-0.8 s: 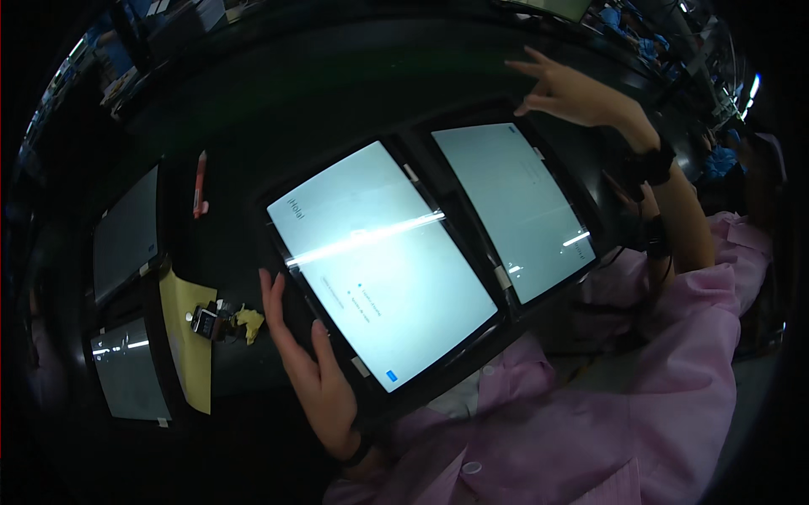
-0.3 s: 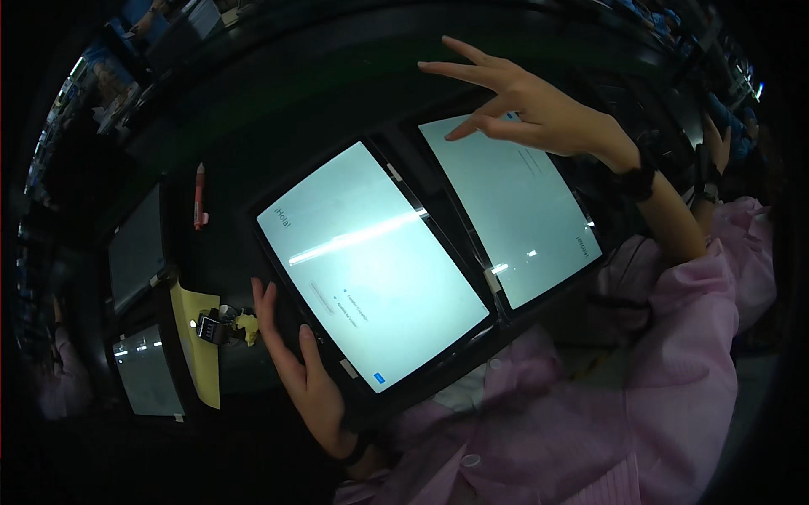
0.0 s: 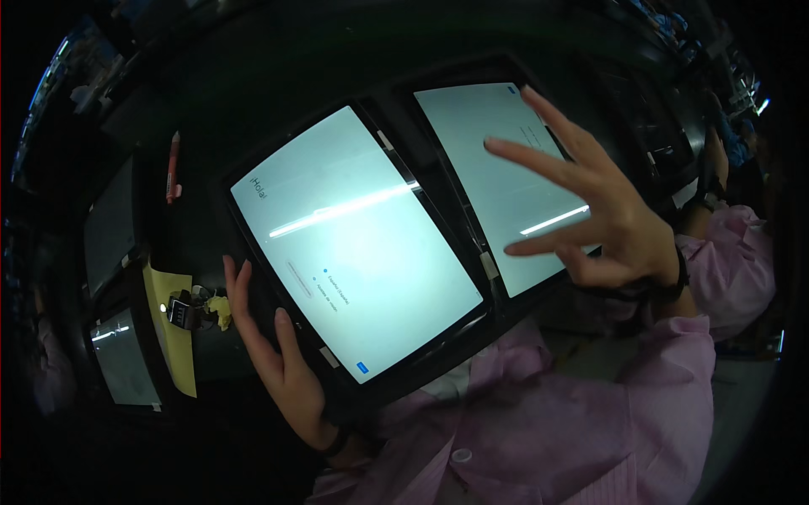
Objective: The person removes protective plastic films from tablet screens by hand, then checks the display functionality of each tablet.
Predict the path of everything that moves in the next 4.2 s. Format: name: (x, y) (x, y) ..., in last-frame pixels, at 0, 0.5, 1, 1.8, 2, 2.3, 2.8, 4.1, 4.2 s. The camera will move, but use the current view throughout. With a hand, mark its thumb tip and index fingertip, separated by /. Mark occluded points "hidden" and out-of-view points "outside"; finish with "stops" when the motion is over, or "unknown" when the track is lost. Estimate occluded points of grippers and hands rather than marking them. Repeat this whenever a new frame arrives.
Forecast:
right hand: (573, 247)/(531, 239) (503, 134)/(474, 129) (523, 55)/(509, 58) (639, 204)/(612, 192) (636, 244)/(613, 231) (634, 264)/(635, 243) (495, 302)/(497, 302) (398, 100)/(383, 58) (394, 101)/(380, 59)

